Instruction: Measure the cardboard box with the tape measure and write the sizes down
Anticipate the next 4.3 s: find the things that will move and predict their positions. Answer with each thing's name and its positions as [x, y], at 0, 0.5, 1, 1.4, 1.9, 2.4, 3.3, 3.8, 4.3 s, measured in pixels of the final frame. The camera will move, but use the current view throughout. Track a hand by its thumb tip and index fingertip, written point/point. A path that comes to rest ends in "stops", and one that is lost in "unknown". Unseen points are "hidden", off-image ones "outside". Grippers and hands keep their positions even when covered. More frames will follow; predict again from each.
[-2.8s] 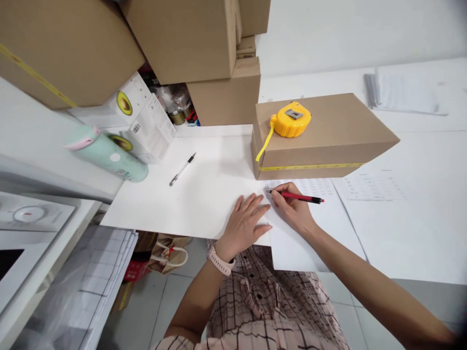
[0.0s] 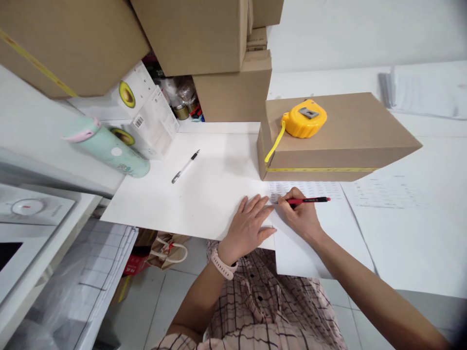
red and black pen: [304, 200] [304, 200] [305, 199] [305, 199] [305, 199] [320, 199] [365, 211] stops
yellow tape measure: [306, 119] [306, 119] [306, 119] [306, 119] [306, 119] [306, 119] [306, 119] [306, 118] [372, 116]
right hand: [277, 197]/[287, 205] [279, 197]/[287, 205] [280, 197]/[287, 204] [280, 197]/[287, 204] [280, 197]/[288, 203] [289, 194]/[295, 201] [379, 206]/[367, 186] [376, 205]/[370, 185] outside/[446, 167]

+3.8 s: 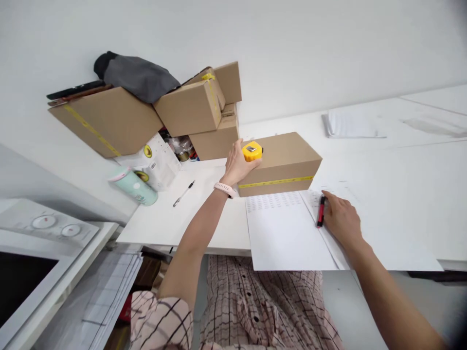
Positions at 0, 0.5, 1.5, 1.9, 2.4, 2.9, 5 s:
yellow tape measure: [252, 152] [258, 150] [208, 160] [217, 157] [215, 159] [274, 218] [284, 191]
left hand: [260, 161]/[245, 139] [254, 142]/[259, 146] [205, 152]/[210, 158] [213, 151]/[217, 157] [213, 152]/[218, 158] [275, 220]/[279, 208] [283, 177]/[287, 186]
right hand: [329, 205]/[322, 191] [326, 169]/[318, 168] [307, 140]/[313, 143] [295, 141]/[298, 149] [295, 144]/[301, 155] [271, 122]/[278, 135] [262, 142]/[259, 143]

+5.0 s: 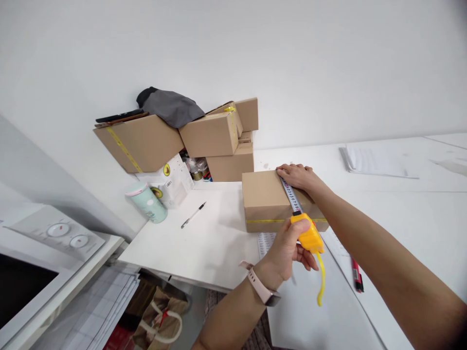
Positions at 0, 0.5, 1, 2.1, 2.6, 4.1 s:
yellow tape measure: [308, 234] [235, 229] [231, 194] [300, 246] [306, 257] [288, 250]
small cardboard box with yellow tape: [284, 201] [284, 201] [290, 190] [285, 187] [284, 186] [284, 194]
left hand: [308, 220]/[311, 228] [243, 229]/[233, 216] [233, 191]/[231, 186] [312, 250]/[301, 234] [323, 267]/[306, 246] [296, 260]/[286, 229]
right hand: [280, 172]/[276, 172] [355, 182]/[345, 185] [328, 161]/[324, 160] [306, 166]/[292, 150] [300, 163]/[282, 158] [299, 167]/[293, 162]

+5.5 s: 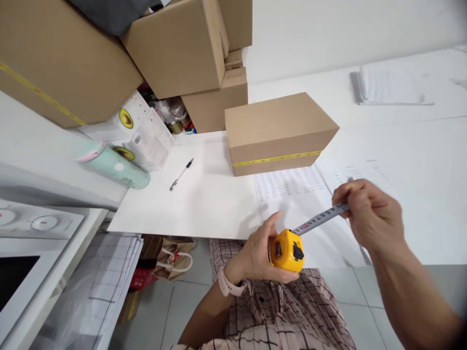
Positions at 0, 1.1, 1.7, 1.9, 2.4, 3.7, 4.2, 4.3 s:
red and black pen: hidden [351, 197] [293, 194] [297, 197] stops
yellow tape measure: [287, 251] [229, 191] stops
left hand: [298, 284]/[281, 211] [233, 200]/[220, 177] [271, 222]/[272, 212] stops

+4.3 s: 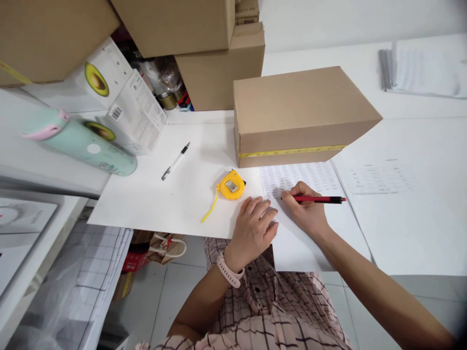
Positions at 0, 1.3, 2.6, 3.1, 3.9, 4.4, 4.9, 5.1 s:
red and black pen: [314, 199] [343, 204] [348, 201] stops
yellow tape measure: [232, 186] [232, 186] [291, 227] [255, 212] [189, 110] [207, 103] [221, 108] [261, 179]
left hand: [276, 221]/[278, 212] [274, 220]/[277, 214] [303, 240]/[285, 200] [257, 220]/[250, 185] [186, 98]/[192, 105] [205, 85]/[210, 96] [225, 112]/[226, 98] [277, 194]/[276, 159]
right hand: [283, 192]/[294, 202] [330, 189]/[324, 179] [324, 208]/[287, 201] [351, 179]/[327, 180] [340, 83]/[346, 94] [338, 86]/[344, 99] [370, 59]/[364, 84] [369, 42]/[357, 73]

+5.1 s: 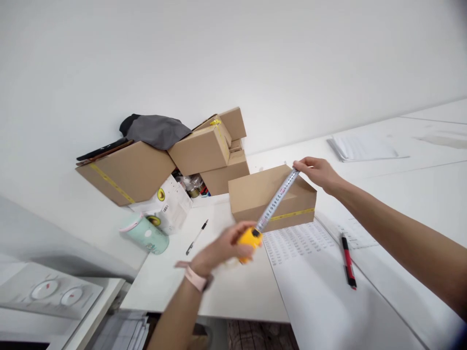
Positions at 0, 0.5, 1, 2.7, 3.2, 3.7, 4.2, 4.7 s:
yellow tape measure: [249, 241] [281, 226] [288, 219] [238, 237] [225, 212] [272, 234] [296, 249] [300, 255]
small cardboard box with yellow tape: [272, 198] [272, 198] [272, 198] [272, 198] [272, 192] [269, 188] stops
left hand: [258, 250]/[259, 227] [279, 213]/[286, 218] [288, 205]/[292, 213] [244, 234]/[233, 225] [229, 206]/[224, 202] [282, 236]/[270, 219] [309, 252]/[294, 236] [315, 261]/[295, 238]
right hand: [289, 164]/[295, 173] [270, 160]/[264, 166] [263, 168]/[261, 171] [323, 173]/[315, 178] [288, 161]/[294, 164] [282, 158]/[278, 164] [279, 164]/[263, 159] [277, 165]/[264, 163]

